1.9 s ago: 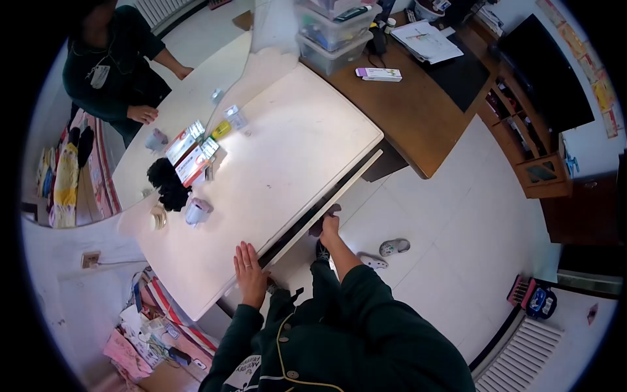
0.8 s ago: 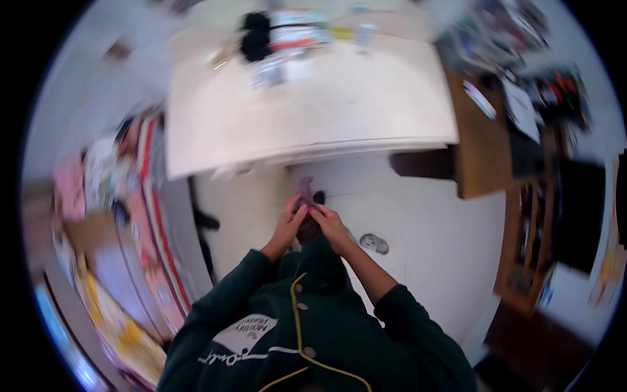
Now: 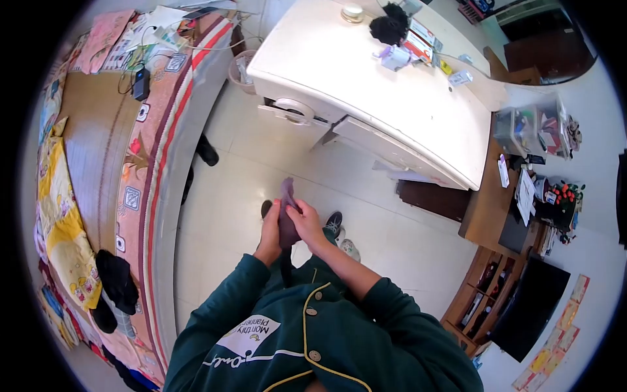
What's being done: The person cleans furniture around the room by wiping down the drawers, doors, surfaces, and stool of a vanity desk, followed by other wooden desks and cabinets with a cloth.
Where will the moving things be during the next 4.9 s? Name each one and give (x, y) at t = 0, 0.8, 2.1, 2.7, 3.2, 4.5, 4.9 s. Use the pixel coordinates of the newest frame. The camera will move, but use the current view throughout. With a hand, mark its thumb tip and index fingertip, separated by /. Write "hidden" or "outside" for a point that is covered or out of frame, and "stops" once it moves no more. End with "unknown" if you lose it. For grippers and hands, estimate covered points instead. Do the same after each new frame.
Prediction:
purple cleaning cloth: (287, 213) (398, 160) (401, 168) (417, 172) (387, 142) (403, 165) (346, 126)
left hand: (277, 201)/(289, 199) (357, 130)/(355, 131) (371, 148)/(379, 140) (356, 137)/(349, 128) (355, 138)/(349, 131) (342, 142)/(342, 133) (327, 149)/(325, 139)
right hand: (288, 207)/(288, 201) (404, 164)/(410, 162) (397, 163)/(406, 161) (412, 172)/(412, 171) (382, 153)/(381, 149) (399, 158)/(404, 160) (341, 126)/(344, 125)

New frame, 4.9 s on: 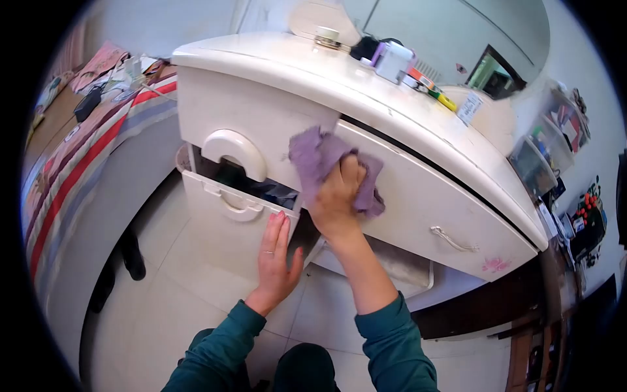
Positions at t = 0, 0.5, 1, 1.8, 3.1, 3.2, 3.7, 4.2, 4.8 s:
purple cleaning cloth: (331, 167) (286, 133) (287, 164) (283, 191) (269, 173) (262, 191) (290, 135) (247, 230) (260, 144)
left hand: (294, 249)/(287, 220) (248, 250)/(235, 220) (241, 252)/(228, 222) (238, 250)/(219, 222) (241, 255)/(223, 225) (243, 255)/(226, 225) (254, 264)/(241, 233) (242, 246)/(241, 225) (283, 169)/(280, 156)
right hand: (322, 173)/(327, 162) (264, 157)/(267, 137) (247, 183)/(262, 157) (246, 198)/(272, 177) (251, 167)/(290, 143) (249, 189)/(281, 165) (259, 149)/(292, 121) (251, 249)/(257, 231) (358, 232)/(354, 222)

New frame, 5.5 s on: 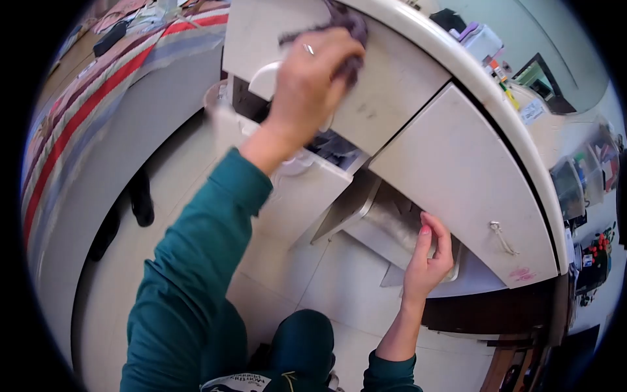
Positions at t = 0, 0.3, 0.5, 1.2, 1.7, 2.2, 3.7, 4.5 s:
purple cleaning cloth: (338, 34) (185, 139) (258, 153) (285, 126) (237, 107) (299, 145) (247, 197) (261, 220)
left hand: (343, 68)/(357, 52) (176, 127)/(170, 123) (269, 170)/(267, 151) (296, 142)/(295, 134) (231, 121)/(241, 112) (307, 163)/(318, 154) (263, 192)/(251, 191) (269, 215)/(267, 220)
right hand: (424, 228)/(424, 218) (333, 206)/(332, 185) (313, 172)/(319, 142) (315, 171)/(323, 144) (315, 176)/(329, 144) (339, 192)/(366, 188) (276, 162)/(288, 133) (275, 163)/(288, 135)

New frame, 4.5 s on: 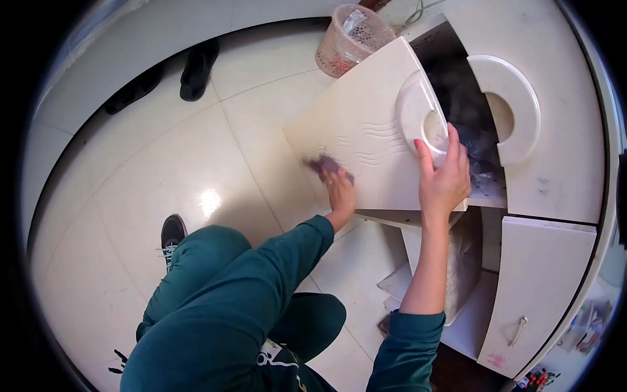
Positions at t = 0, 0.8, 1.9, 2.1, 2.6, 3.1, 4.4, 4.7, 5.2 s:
purple cleaning cloth: (327, 168) (386, 67) (318, 113) (302, 165) (303, 160) (303, 165) (333, 194) (393, 169) (348, 173)
left hand: (341, 169)/(331, 170) (392, 99)/(384, 75) (335, 120)/(319, 112) (313, 159)/(307, 161) (312, 156)/(304, 156) (312, 166)/(303, 169) (346, 186)/(335, 190) (406, 201)/(404, 169) (359, 178)/(345, 166)

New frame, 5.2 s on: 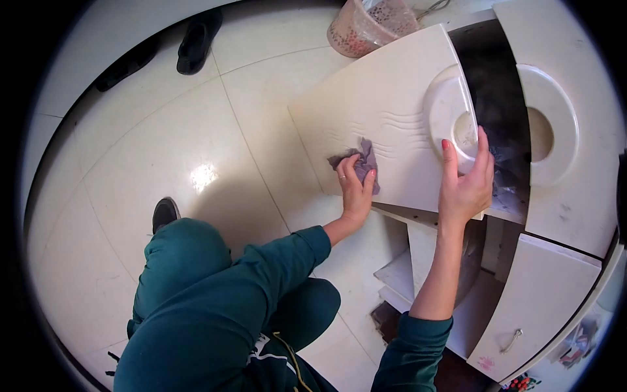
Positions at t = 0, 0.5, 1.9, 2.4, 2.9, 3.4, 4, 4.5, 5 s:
purple cleaning cloth: (359, 163) (356, 160) (358, 159) (353, 171) (391, 147) (376, 116) (312, 158) (299, 135) (415, 174)
left hand: (371, 170)/(356, 155) (368, 167)/(356, 157) (370, 163)/(358, 154) (366, 181)/(367, 171) (395, 172)/(398, 152) (400, 143)/(388, 111) (318, 149)/(307, 147) (305, 126)/(298, 123) (444, 208)/(442, 170)

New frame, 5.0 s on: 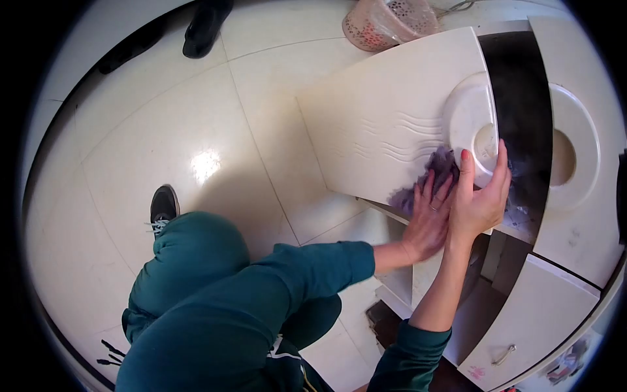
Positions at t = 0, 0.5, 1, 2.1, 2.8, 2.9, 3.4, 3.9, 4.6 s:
purple cleaning cloth: (429, 181) (334, 177) (452, 189) (428, 66) (422, 169) (409, 148) (466, 35) (462, 64) (466, 108)
left hand: (454, 218)/(457, 180) (338, 166)/(328, 167) (456, 234)/(482, 221) (455, 110)/(477, 91) (434, 206)/(457, 186) (426, 191)/(444, 165) (469, 76)/(494, 55) (477, 105)/(495, 82) (471, 159)/(499, 146)
right hand: (466, 152)/(501, 143) (494, 162)/(509, 147) (522, 176)/(502, 151) (488, 179)/(501, 152) (499, 177)/(503, 153) (499, 178)/(504, 152) (491, 174)/(506, 152) (499, 177)/(506, 152) (507, 177)/(506, 151)

